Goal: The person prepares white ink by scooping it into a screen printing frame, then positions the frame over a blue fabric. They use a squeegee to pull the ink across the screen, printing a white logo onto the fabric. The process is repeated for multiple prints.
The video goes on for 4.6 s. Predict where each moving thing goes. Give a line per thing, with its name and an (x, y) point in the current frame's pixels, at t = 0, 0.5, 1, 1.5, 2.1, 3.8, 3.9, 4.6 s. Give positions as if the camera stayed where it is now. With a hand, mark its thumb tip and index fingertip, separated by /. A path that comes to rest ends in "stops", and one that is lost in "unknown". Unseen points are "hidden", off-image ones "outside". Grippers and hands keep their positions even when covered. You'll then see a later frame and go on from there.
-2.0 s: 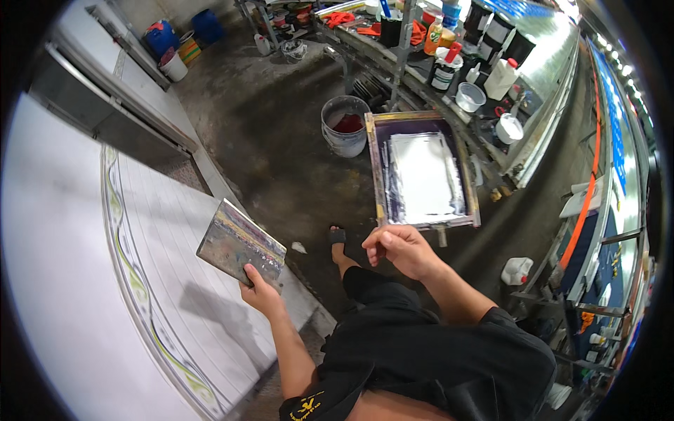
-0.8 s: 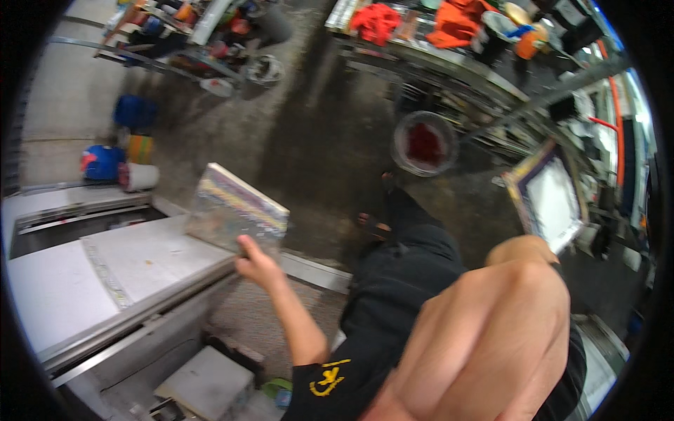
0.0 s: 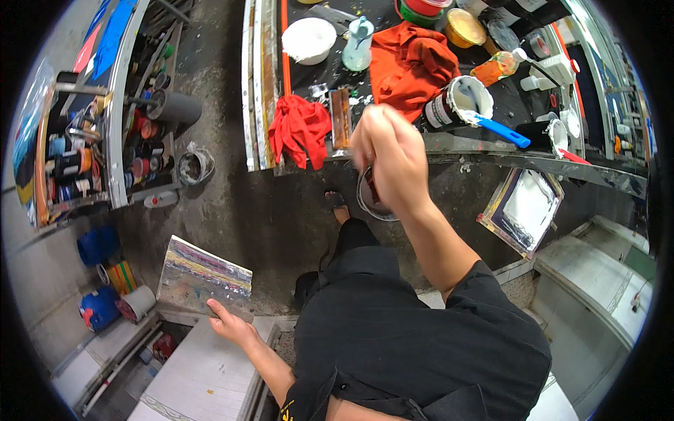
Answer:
paint-stained squeegee: (206, 280) (201, 248) (176, 239) (132, 247) (124, 265) (219, 239) (220, 239) (310, 227)
large orange cloth: (411, 65) (412, 73) (414, 20) hidden (141, 257) (335, 139) (333, 141) (355, 137)
left hand: (207, 301)/(211, 293) (200, 273)/(205, 270) (175, 255)/(185, 250) (135, 256)/(149, 235) (143, 245)/(150, 227) (207, 242)/(211, 230) (208, 244)/(210, 231) (289, 215)/(306, 206)
right hand: (370, 119)/(379, 139) (402, 65)/(429, 69) unknown

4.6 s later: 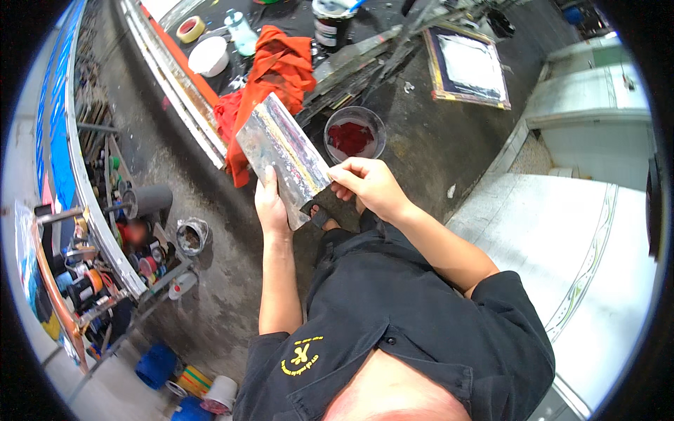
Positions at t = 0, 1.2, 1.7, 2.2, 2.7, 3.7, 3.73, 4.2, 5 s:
paint-stained squeegee: (282, 158) (437, 106) (439, 111) (438, 108) (458, 94) stops
black can of white ink: outside outside outside outside outside (458, 32) (460, 33) (475, 33) (493, 17)
red-handled ink spatula: hidden outside outside outside outside (481, 48) (479, 48) (483, 53) (494, 66)
left hand: (265, 169)/(276, 158) (440, 115)/(437, 112) (443, 114)/(442, 117) (441, 115)/(441, 118) (436, 47)/(404, 39) (456, 32)/(456, 3) (457, 32)/(460, 3) (478, 35)/(488, 8) (501, 20)/outside
right hand: (332, 172)/(327, 177) (518, 169)/(512, 170) (512, 125)/(507, 128) (512, 121)/(508, 126) (513, 123)/(508, 126) (532, 60)/(527, 54) (532, 59)/(528, 53) (547, 75)/(543, 71) (552, 91)/(543, 91)

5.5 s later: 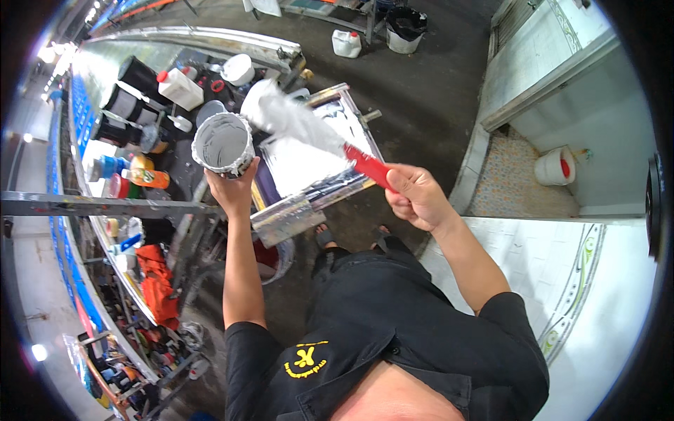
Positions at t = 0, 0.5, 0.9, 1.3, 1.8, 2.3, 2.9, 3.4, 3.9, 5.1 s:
black can of white ink: (224, 146) (233, 206) (229, 207) (256, 183) (280, 160) (275, 153) (252, 133) (245, 120) (250, 190) (220, 168)
red-handled ink spatula: (339, 147) (365, 137) (364, 142) (379, 177) (361, 168) (323, 166) (302, 171) (347, 152) (376, 171) (199, 180)
left hand: (258, 159)/(214, 151) (265, 217)/(233, 209) (261, 217)/(230, 212) (278, 204)/(248, 186) (272, 181)/(259, 145) (251, 160)/(249, 123) (236, 134)/(215, 107) (262, 147)/(218, 129) (278, 206)/(248, 196) (254, 173)/(219, 174)
right hand: (392, 172)/(372, 173) (371, 145)/(372, 139) (378, 155)/(375, 145) (394, 199)/(393, 187) (398, 195)/(390, 179) (344, 184)/(345, 181) (331, 190)/(308, 197) (388, 186)/(366, 189) (386, 187)/(385, 177) (186, 180)/(172, 158)

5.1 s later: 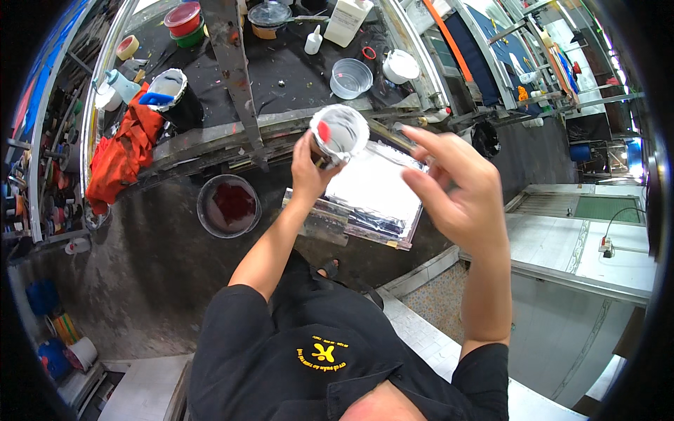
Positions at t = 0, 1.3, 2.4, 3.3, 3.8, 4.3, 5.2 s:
paint-stained squeegee: (320, 221) (320, 221) (377, 251) hidden hidden outside outside
black can of white ink: (337, 137) (323, 58) (323, 58) hidden hidden hidden hidden
red-handled ink spatula: (324, 134) (295, 34) stops
screen printing frame: (366, 189) (366, 189) (364, 185) (456, 158) (461, 32) outside outside
left hand: (342, 164)/(313, 131) (275, 228)/(283, 236) (347, 263)/(368, 260) (456, 169)/(451, 167) (441, 41)/(440, 51) outside outside
right hand: (405, 175)/(406, 132) (374, 351)/(375, 355) (421, 157)/(422, 149) (495, 140)/(477, 144) (501, 55)/(490, 64) (479, 27)/(468, 31) outside

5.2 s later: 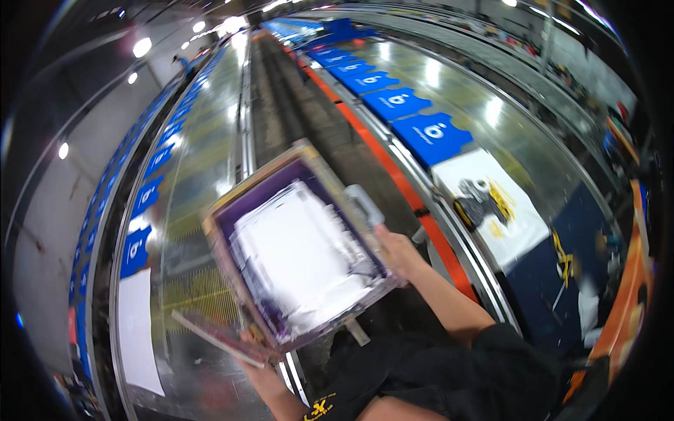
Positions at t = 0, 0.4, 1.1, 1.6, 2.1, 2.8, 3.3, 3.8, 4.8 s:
paint-stained squeegee: (221, 339) (250, 224) (210, 310) (235, 348) (226, 345) (209, 327) stops
screen printing frame: (300, 249) (305, 181) (191, 214) (182, 267) (244, 203) stops
left hand: (240, 330)/(253, 334) (235, 227)/(260, 236) (209, 327)/(224, 309) (230, 364)/(240, 341) (219, 358)/(237, 353) (155, 307)/(158, 316) (354, 53)/(389, 73) (416, 66)/(434, 81) (401, 58)/(401, 56)
right hand: (378, 229)/(370, 247) (407, 179)/(392, 191) (245, 183)/(247, 199) (226, 229)/(238, 238) (247, 198)/(252, 207) (348, 232)/(358, 238) (394, 254)/(397, 264) (424, 296)/(430, 303) (415, 274)/(419, 281)

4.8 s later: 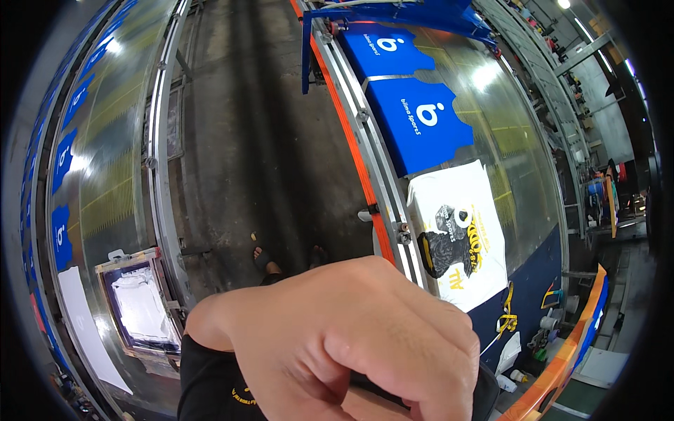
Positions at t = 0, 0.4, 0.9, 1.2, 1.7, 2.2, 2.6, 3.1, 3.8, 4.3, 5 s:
left hand: outside outside/(428, 408) (302, 191)/(308, 191) (283, 192)/(293, 189) outside (175, 371)/(194, 376) (247, 404)/(251, 407) (374, 400)/(371, 399) outside outside outside
right hand: (351, 264)/(353, 270) (353, 260)/(355, 266) (352, 259)/(355, 265) (349, 261)/(353, 269) (346, 260)/(348, 265) (348, 287)/(347, 293) (328, 313)/(322, 318) (322, 311)/(318, 314) (302, 301)/(293, 304) (316, 302)/(309, 305) (352, 308)/(348, 313)

